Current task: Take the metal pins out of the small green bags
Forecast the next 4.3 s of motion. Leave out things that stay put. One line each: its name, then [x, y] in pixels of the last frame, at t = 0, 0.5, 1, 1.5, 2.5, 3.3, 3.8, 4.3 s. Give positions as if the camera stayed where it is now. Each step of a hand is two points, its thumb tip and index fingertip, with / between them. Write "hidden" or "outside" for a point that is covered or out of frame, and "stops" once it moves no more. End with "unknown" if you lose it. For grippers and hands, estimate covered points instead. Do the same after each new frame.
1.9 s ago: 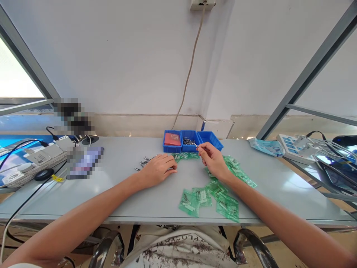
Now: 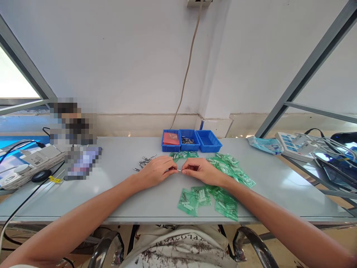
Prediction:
metal pin: [181, 171] [181, 172] [184, 165] [185, 164] [184, 167] [182, 168] [189, 154] [192, 149]
left hand: [178, 171]/[176, 171] [177, 171]/[177, 172] [175, 167]/[176, 169] [174, 167]/[175, 168] [175, 170]/[175, 170] [176, 171]/[176, 171] [175, 170]/[174, 168] [177, 176]/[170, 163]
right hand: [183, 171]/[183, 174] [184, 171]/[182, 174] [188, 165]/[185, 167] [189, 164]/[187, 167] [188, 166]/[185, 168] [185, 167]/[185, 169] [191, 156]/[196, 158] [193, 149]/[192, 151]

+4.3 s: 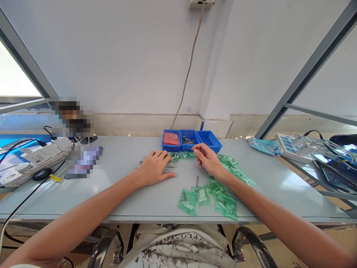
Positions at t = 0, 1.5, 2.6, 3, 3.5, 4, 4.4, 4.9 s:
left hand: [177, 175]/[170, 163] [171, 166]/[162, 159] [173, 168]/[167, 166] [173, 167]/[166, 161] [171, 166]/[166, 163] [171, 165]/[165, 165] stops
right hand: [194, 149]/[193, 151] [193, 151]/[192, 152] [193, 151]/[190, 151] [193, 153]/[194, 154] [194, 150]/[194, 158] [193, 152]/[195, 154] stops

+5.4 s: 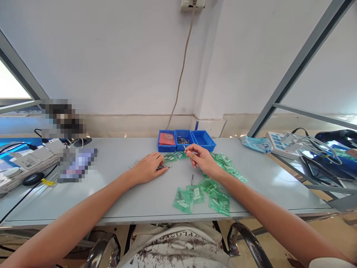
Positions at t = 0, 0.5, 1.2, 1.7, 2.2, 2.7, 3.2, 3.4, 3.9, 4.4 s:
metal pin: [185, 148] [184, 149] [186, 147] [183, 163] [187, 147] [186, 149] [187, 150] [184, 151] stops
metal pin: [192, 179] [192, 179] [192, 179] [193, 179] [186, 166] [186, 162] [177, 170] [174, 174] [164, 182] [158, 185]
right hand: [187, 152]/[186, 153] [186, 152]/[186, 153] [188, 150]/[187, 152] [184, 164]/[185, 166] [189, 149]/[189, 153] [189, 151]/[188, 154] [190, 151]/[188, 154] [187, 153]/[186, 157] stops

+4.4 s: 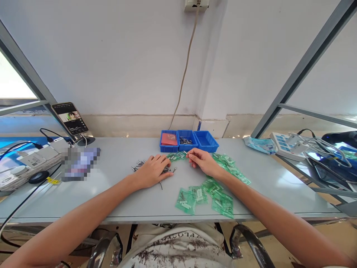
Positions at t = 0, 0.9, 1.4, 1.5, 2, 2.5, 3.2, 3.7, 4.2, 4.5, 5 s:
metal pin: [161, 185] [162, 178] [163, 177] [163, 177] [163, 177] hidden hidden hidden hidden hidden hidden
metal pin: hidden hidden hidden hidden hidden [174, 168] [174, 168] [177, 171] [187, 155] [191, 150] [190, 149]
right hand: [188, 154]/[188, 158] [190, 153]/[190, 154] [189, 154]/[187, 158] [190, 154]/[188, 158] [188, 156]/[188, 156] [190, 154]/[188, 158] [191, 147]/[190, 142] [180, 170]/[179, 172] [190, 152]/[193, 154] [191, 150]/[190, 149] [190, 150]/[192, 155]

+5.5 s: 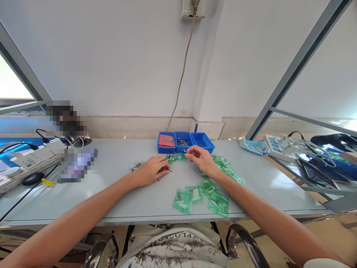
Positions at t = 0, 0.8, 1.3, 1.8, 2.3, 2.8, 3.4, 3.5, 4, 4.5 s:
right hand: [186, 154]/[187, 155] [189, 152]/[185, 155] [185, 157]/[187, 154] [186, 155]/[184, 158] [186, 154]/[187, 154] [187, 154]/[188, 156] [189, 147]/[191, 154] [189, 147]/[190, 153] [189, 148]/[189, 152] [183, 155]/[181, 158]

